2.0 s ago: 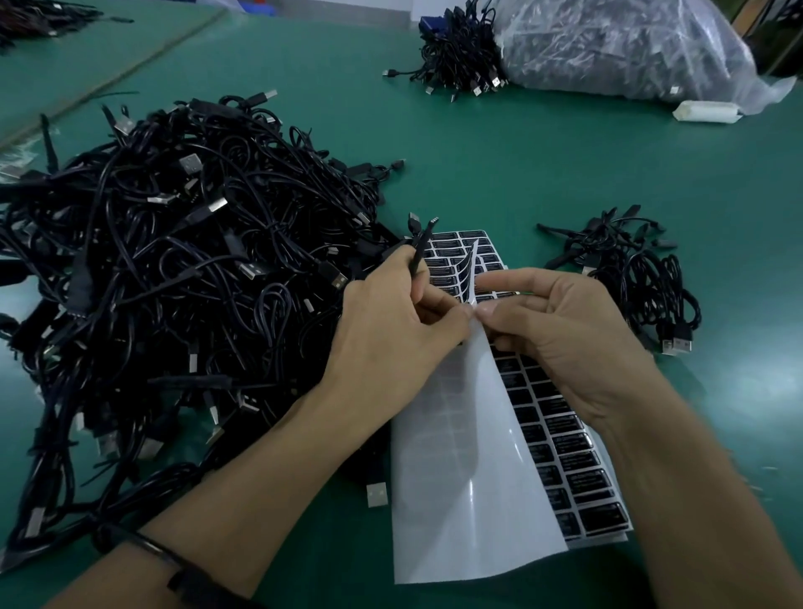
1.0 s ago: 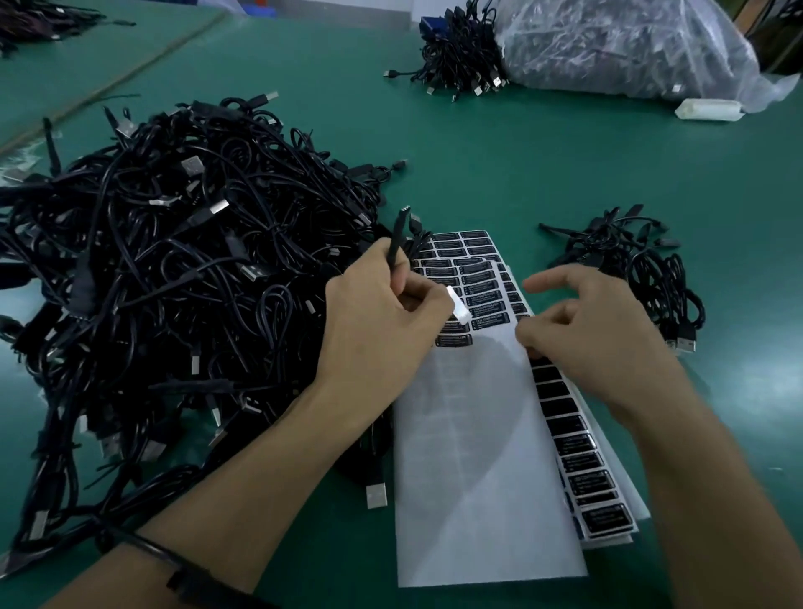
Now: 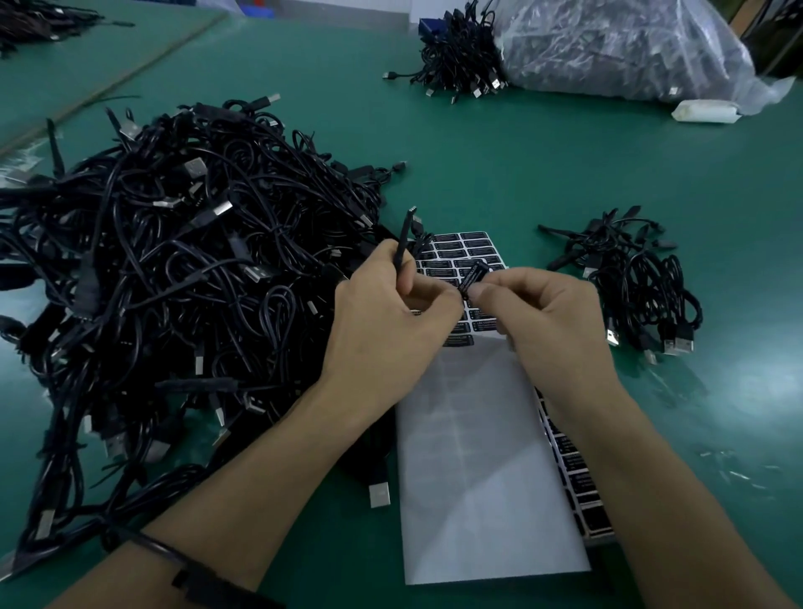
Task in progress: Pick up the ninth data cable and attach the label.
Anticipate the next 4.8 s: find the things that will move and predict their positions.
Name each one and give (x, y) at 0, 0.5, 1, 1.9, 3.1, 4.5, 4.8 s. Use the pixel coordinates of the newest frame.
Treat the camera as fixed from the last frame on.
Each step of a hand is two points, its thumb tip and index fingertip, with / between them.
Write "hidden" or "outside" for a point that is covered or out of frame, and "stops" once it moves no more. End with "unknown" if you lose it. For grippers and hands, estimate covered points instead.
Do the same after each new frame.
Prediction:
black USB data cable: (403, 244) (401, 241) (424, 244) (464, 266) (463, 279) stops
small black label sticker: (473, 278) (469, 280) (494, 261) (501, 240) (474, 265) stops
left hand: (448, 294)/(403, 291) (449, 300)/(404, 291) (445, 246)/(435, 295) (453, 277)/(456, 311) (463, 289)/(463, 320) (463, 288)/(460, 326) (464, 284)/(456, 331)
right hand: (468, 286)/(470, 300) (469, 283)/(467, 291) (498, 262)/(496, 274) (494, 252)/(500, 253) (476, 270)/(473, 279) stops

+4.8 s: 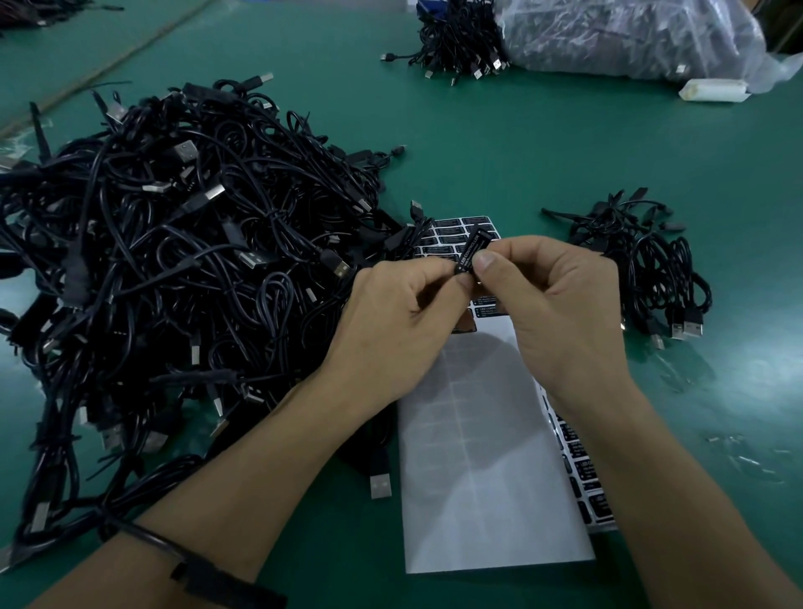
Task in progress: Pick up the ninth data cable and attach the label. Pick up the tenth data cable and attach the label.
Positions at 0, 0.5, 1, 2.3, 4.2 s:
black USB data cable: (463, 265) (461, 264) (459, 263) (398, 309) hidden
small black label sticker: (473, 250) (469, 252) (471, 246) (403, 188) hidden
left hand: (466, 268)/(458, 316) (453, 274)/(437, 320) (451, 269)/(433, 317) (405, 208)/(416, 212) (443, 306)/(427, 331)
right hand: (478, 255)/(471, 262) (470, 258)/(469, 260) (468, 252)/(477, 260) (390, 339)/(392, 315) (348, 175)/(342, 191)

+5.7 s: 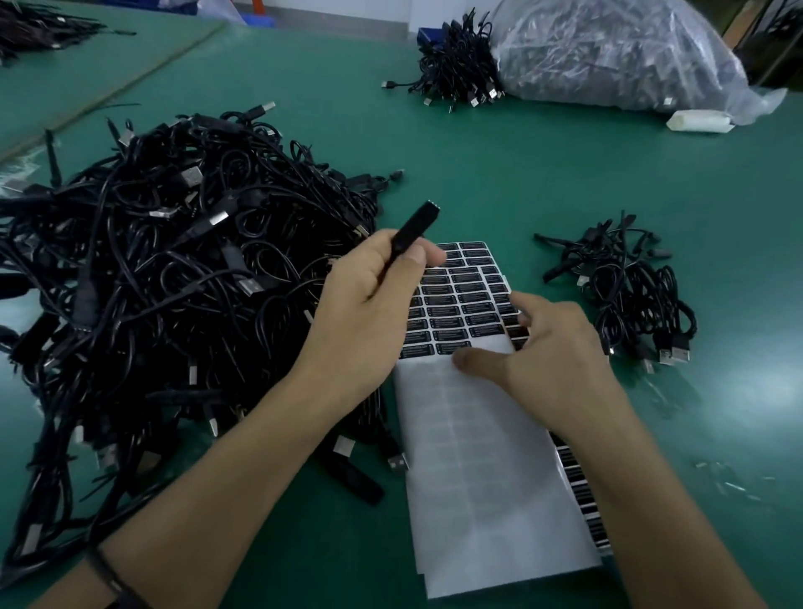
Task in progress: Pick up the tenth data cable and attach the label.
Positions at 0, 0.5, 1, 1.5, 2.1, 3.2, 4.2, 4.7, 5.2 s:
sheet of black labels on white backing: (477, 414) (511, 405) (482, 414) stops
black USB data cable: (409, 235) (389, 450) (383, 460) (383, 462) (385, 464) (378, 434) (384, 429) (398, 413) (417, 408)
small black label sticker: hidden hidden hidden hidden hidden hidden (467, 304) (470, 284) (473, 281)
left hand: (407, 244)/(443, 260) (419, 262)/(445, 290) (470, 338)/(440, 312) (480, 343)/(436, 319) (458, 339)/(423, 324) (433, 312)/(392, 301) (415, 258)/(416, 298) (451, 277)/(460, 293) (459, 307)/(472, 294)
right hand: (447, 353)/(478, 320) (491, 343)/(516, 330) (477, 327)/(480, 321) (469, 325)/(487, 308) (469, 320)/(495, 311) (438, 360)/(454, 321) (469, 298)/(472, 300) (472, 291)/(470, 289) (471, 285)/(475, 282)

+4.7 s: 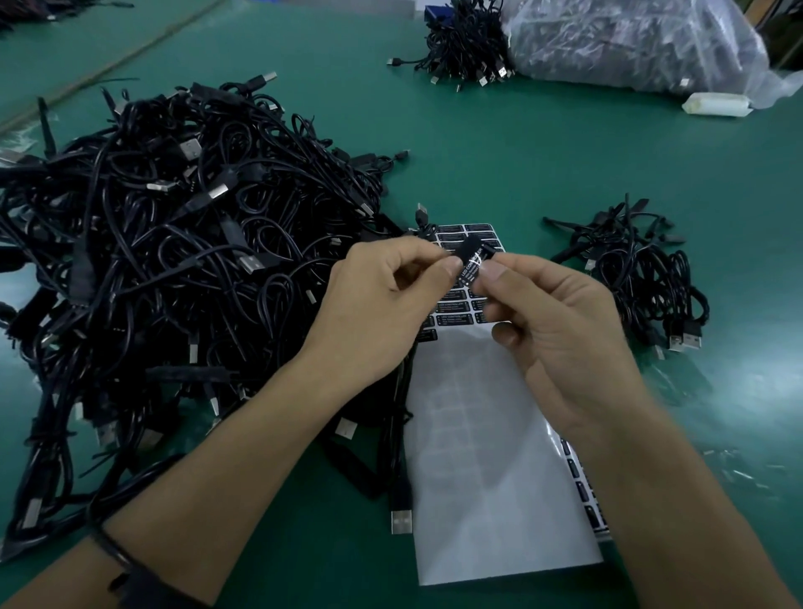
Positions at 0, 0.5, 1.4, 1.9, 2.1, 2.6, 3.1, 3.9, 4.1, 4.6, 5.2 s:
black USB data cable: (399, 396) (419, 391) (431, 396) (433, 396) (433, 397) (433, 397) (433, 398) (429, 402) (430, 403) (426, 403) (423, 382)
small black label sticker: (476, 264) (479, 261) (475, 265) (472, 268) (471, 267) (471, 266) (471, 266) (464, 260) (466, 262) (473, 257) (431, 239)
left hand: (456, 257)/(464, 274) (463, 289)/(477, 275) (464, 298)/(469, 284) (467, 299)/(470, 285) (465, 300)/(470, 285) (465, 300)/(470, 289) (467, 299)/(469, 289) (461, 290)/(467, 290) (458, 294)/(468, 293) (468, 295)/(464, 296) (456, 239)/(412, 280)
right hand: (478, 271)/(476, 269) (477, 266)/(480, 262) (477, 267)/(477, 266) (476, 268)/(475, 267) (476, 268)/(474, 267) (475, 264)/(475, 263) (475, 262)/(475, 263) (465, 267)/(472, 259) (464, 268)/(496, 251) (467, 263)/(467, 267) (434, 273)/(419, 290)

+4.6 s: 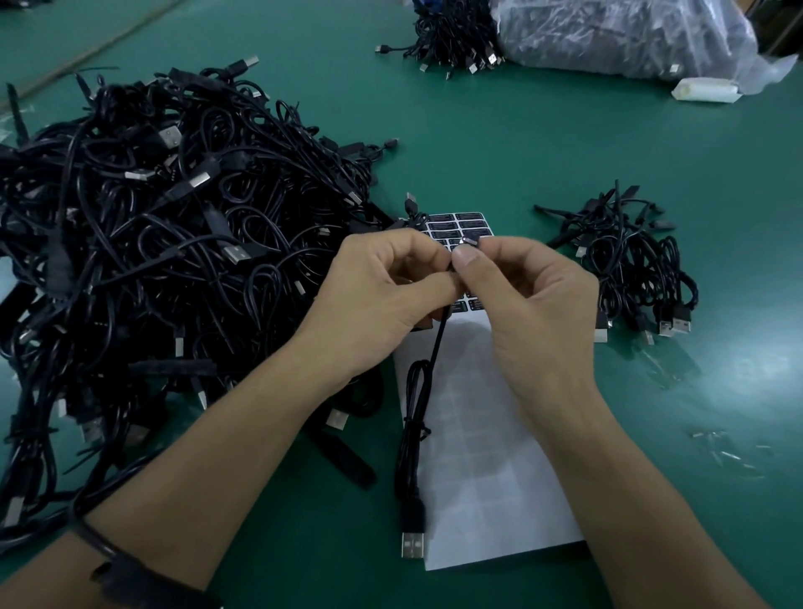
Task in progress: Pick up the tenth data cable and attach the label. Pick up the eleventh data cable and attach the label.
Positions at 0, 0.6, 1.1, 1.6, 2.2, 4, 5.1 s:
sheet of black labels on white backing: (473, 387) (473, 387) (473, 387) (473, 387) (473, 387) (473, 381) (490, 356)
black USB data cable: (418, 392) (414, 370) (472, 295) (609, 267) (609, 267) hidden hidden
black USB data cable: hidden hidden hidden hidden (406, 225) (446, 192) (437, 240)
small black label sticker: (464, 244) (421, 225) (349, 197) hidden hidden hidden hidden
left hand: (459, 282)/(455, 284) (446, 225)/(402, 267) (309, 147)/(363, 202) (509, 376)/(475, 309) (493, 382)/(468, 304) (398, 167)/(413, 122) (436, 254)/(425, 276)
right hand: (458, 250)/(458, 254) (424, 260)/(410, 278) (452, 302)/(462, 256) (658, 205)/(680, 194) (391, 232)/(395, 202) (443, 306)/(498, 255) (488, 260)/(500, 225)

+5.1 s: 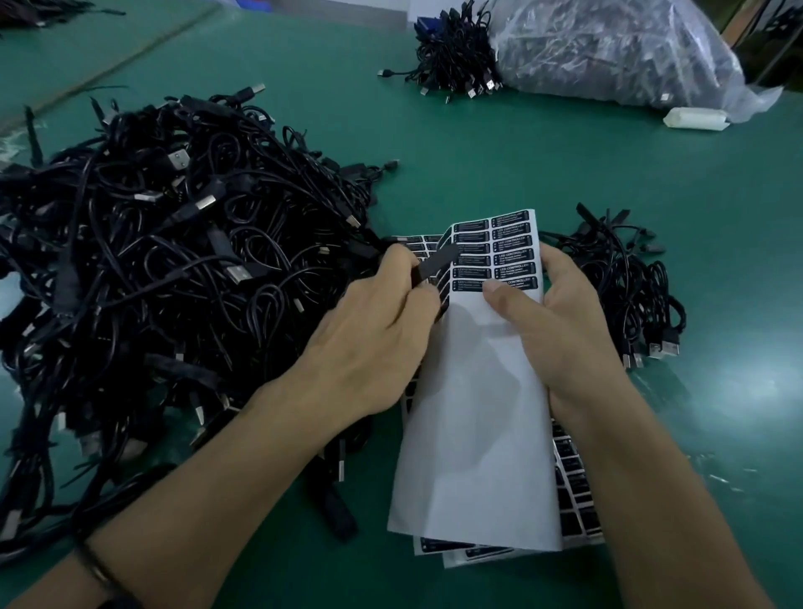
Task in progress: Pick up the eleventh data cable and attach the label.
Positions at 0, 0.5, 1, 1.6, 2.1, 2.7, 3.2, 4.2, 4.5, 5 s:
sheet of black labels on white backing: (483, 377) (475, 380) (470, 379) (448, 403) stops
black USB data cable: (433, 264) (412, 254) (402, 250) (368, 230) (376, 231) (373, 232) (374, 232) (440, 261) (455, 273) (442, 263)
small black label sticker: hidden hidden hidden (428, 295) (436, 303) (439, 292) (442, 283) (486, 208) (500, 225) (465, 257)
left hand: (432, 277)/(422, 297) (462, 314)/(409, 294) (438, 307)/(395, 295) (395, 280)/(363, 278) (406, 285)/(370, 280) (413, 293)/(374, 279) (428, 290)/(380, 275) (423, 258)/(424, 287) (439, 282)/(448, 304) (432, 275)/(445, 293)
right hand: (483, 281)/(495, 248) (457, 315)/(476, 262) (450, 315)/(466, 262) (451, 328)/(520, 236) (421, 319)/(440, 305) (432, 310)/(436, 305) (448, 289)/(442, 289) (444, 271)/(484, 214) (459, 275)/(502, 231) (463, 267)/(461, 271)

